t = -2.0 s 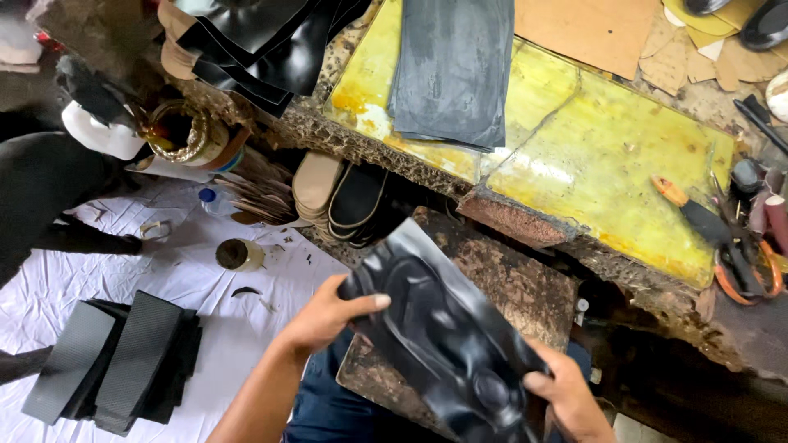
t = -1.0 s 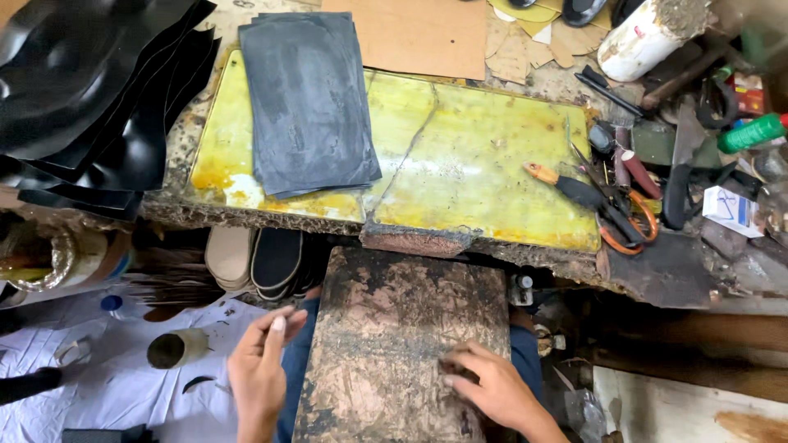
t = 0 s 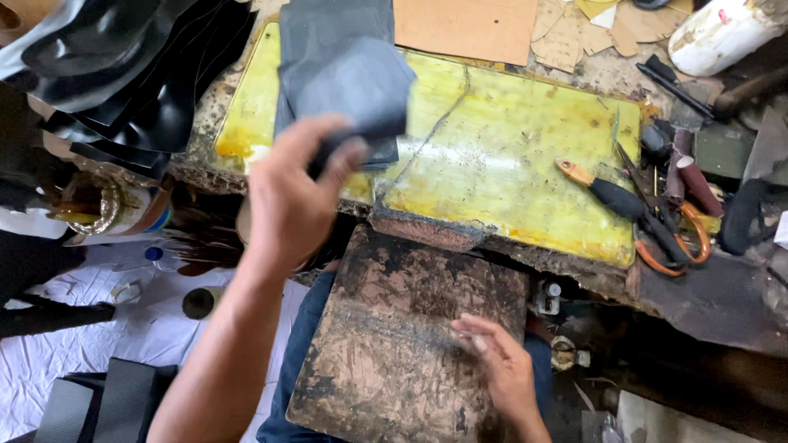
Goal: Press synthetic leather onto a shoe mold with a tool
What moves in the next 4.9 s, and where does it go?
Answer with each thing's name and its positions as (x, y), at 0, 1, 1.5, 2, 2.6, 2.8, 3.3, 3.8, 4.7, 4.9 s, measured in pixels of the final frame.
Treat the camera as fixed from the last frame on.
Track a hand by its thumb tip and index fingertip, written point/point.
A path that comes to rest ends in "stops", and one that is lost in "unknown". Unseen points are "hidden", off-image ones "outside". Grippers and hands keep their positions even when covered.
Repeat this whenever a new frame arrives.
black synthetic leather sheet with grey backing: (351, 92) (425, 355) (414, 356) stops
black perforated shoe sole mold: hidden hidden hidden hidden (430, 47) (535, 296) (630, 392) (587, 366) (408, 360) (408, 361)
left hand: (347, 136)/(340, 122) (380, 438)/(381, 382) (363, 182)/(369, 155) outside (404, 144)/(386, 64) (449, 389)/(438, 256) (454, 421)/(468, 369) (430, 400)/(435, 349) (343, 365)/(318, 317) (341, 366)/(317, 317)
right hand: (474, 336)/(465, 319) (523, 379)/(550, 347) (504, 364)/(512, 344) (496, 353)/(496, 338) (500, 337)/(508, 304) (487, 379)/(491, 289) outside/(569, 368) outside/(551, 363) (432, 397)/(423, 355) (434, 395)/(421, 355)

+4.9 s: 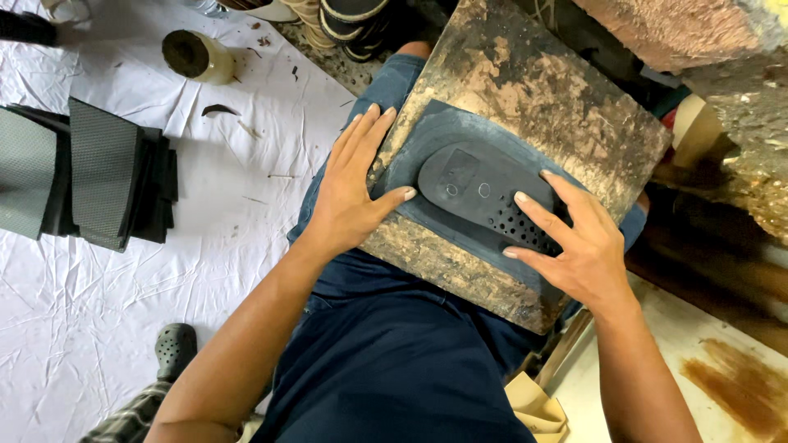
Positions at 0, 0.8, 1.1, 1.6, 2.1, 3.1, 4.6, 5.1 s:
black synthetic leather sheet with grey backing: (474, 194) (474, 194) (474, 194) (474, 194) (474, 194) (474, 194) (486, 198) (491, 195)
black perforated shoe sole mold: (490, 201) (489, 198) (489, 195) (489, 195) (527, 209) (522, 206) (515, 206) (501, 201)
left hand: (415, 189)/(389, 115) (414, 188)/(389, 115) (414, 188)/(390, 115) (454, 192)/(433, 98) (500, 240)/(550, 189) (501, 237)/(528, 206) (495, 234)/(529, 205) (377, 121)/(374, 71)
right hand: (507, 244)/(519, 199) (503, 244)/(518, 201) (502, 243)/(517, 199) (504, 251)/(518, 198) (559, 274)/(618, 200) (591, 260)/(598, 233) (612, 226)/(632, 226) (522, 247)/(548, 215)

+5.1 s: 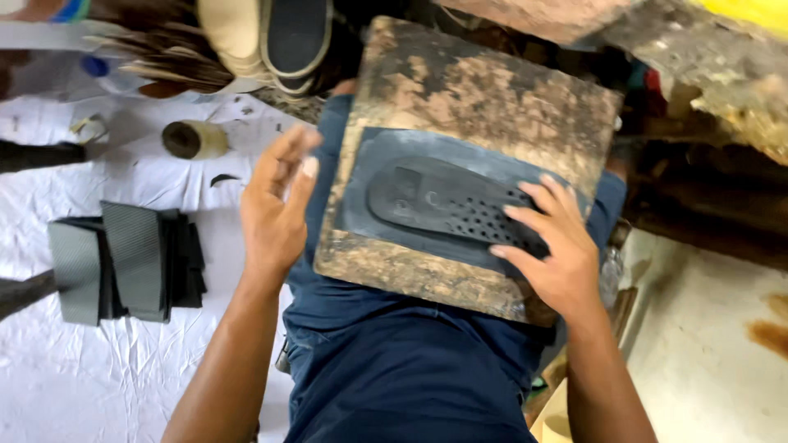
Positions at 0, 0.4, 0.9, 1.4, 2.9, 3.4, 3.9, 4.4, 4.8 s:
black synthetic leather sheet with grey backing: (449, 203) (497, 173) (468, 189) (475, 157) (479, 172) (481, 155) (473, 161) stops
left hand: (310, 167)/(295, 125) (446, 267)/(434, 173) (438, 199)/(430, 143) (457, 203)/(433, 161) (462, 112)/(451, 114) (472, 109)/(454, 111) (454, 104)/(443, 111) (491, 85)/(471, 82) (521, 82)/(496, 51)
right hand: (488, 247)/(501, 210) (466, 245)/(477, 211) (504, 257)/(494, 236) (476, 197)/(489, 179) (522, 127)/(528, 136) (517, 102)/(539, 101) (520, 108)/(547, 89) (531, 82)/(552, 75) (525, 57)/(557, 42)

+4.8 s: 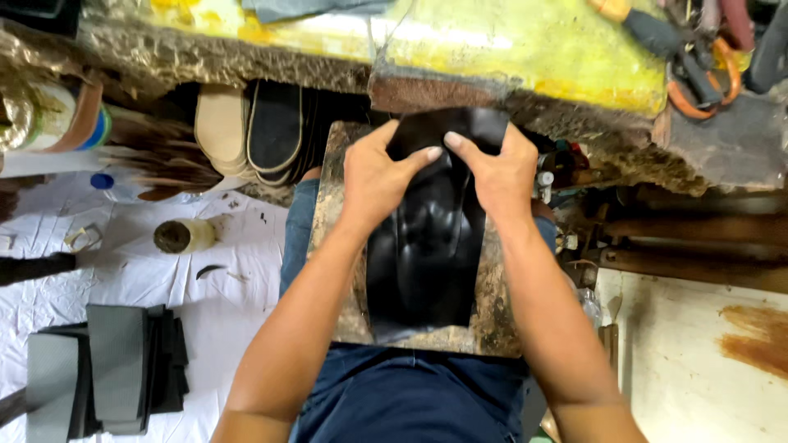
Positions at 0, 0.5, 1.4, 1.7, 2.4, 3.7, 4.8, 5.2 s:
black synthetic leather sheet with grey backing: (428, 221) (426, 219) (432, 220) (434, 223) (423, 226) (402, 226) stops
left hand: (445, 155)/(424, 137) (428, 137)/(414, 128) (418, 186)/(405, 140) (410, 214)/(406, 201) (406, 221)/(391, 206) (421, 209)/(405, 153) (389, 201)/(373, 197) (385, 195)/(377, 196)
right hand: (445, 138)/(466, 127) (451, 147)/(461, 141) (451, 171)/(482, 120) (459, 181)/(476, 146) (440, 206)/(456, 163) (461, 260)/(456, 280) (409, 208)/(423, 196) (414, 205)/(425, 196)

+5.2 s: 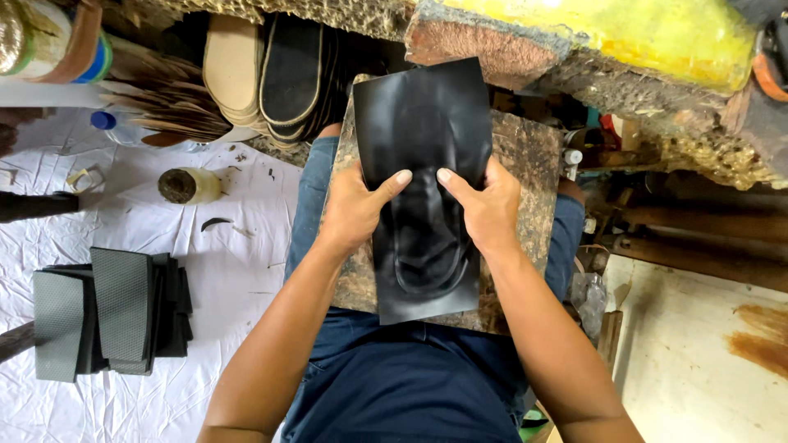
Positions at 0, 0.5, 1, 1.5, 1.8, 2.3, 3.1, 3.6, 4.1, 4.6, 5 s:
black synthetic leather sheet with grey backing: (424, 194) (432, 196) (428, 197) (432, 202) (443, 205) stops
left hand: (412, 163)/(402, 164) (421, 164)/(406, 157) (415, 160)/(397, 157) (427, 161)/(411, 161) (442, 169)/(410, 144) (447, 125)/(427, 135) (433, 152)/(416, 145) (432, 147)/(414, 134) (447, 135)/(426, 134) (446, 139)/(425, 141) (449, 134)/(429, 142)
right hand: (439, 176)/(452, 167) (437, 197)/(450, 185) (439, 193)/(455, 185) (444, 170)/(463, 173) (456, 161)/(475, 150) (449, 136)/(464, 142) (447, 155)/(463, 153) (442, 167)/(463, 144) (464, 114)/(475, 102) (469, 98)/(480, 91) (457, 133)/(485, 103)

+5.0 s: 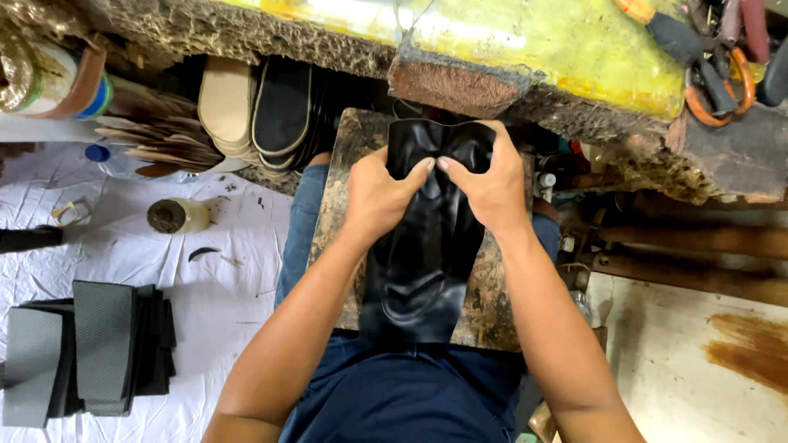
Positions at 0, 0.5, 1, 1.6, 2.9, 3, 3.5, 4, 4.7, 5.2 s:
black synthetic leather sheet with grey backing: (425, 231) (423, 236) (422, 231) (429, 232) (442, 260) (442, 256) (432, 264) stops
wooden tool with black wrapped grip: (671, 34) (671, 34) (671, 34) (671, 34) (671, 34) (659, 9) (435, 234) (451, 243) (451, 224) (445, 233)
left hand: (430, 163)/(413, 171) (425, 180)/(411, 174) (422, 165)/(409, 174) (427, 185)/(409, 184) (369, 206)/(349, 172) (369, 210)/(355, 178) (398, 213)/(385, 176) (397, 216)/(386, 187) (392, 211)/(387, 189) (398, 215)/(386, 189)
right hand: (438, 162)/(461, 136) (444, 182)/(458, 167) (426, 193)/(445, 170) (438, 192)/(448, 191) (660, 41)/(683, 4) (623, 40)/(633, 15) (437, 243)/(435, 226) (448, 252)/(443, 247) (445, 229)/(444, 219) (445, 234)/(441, 224)

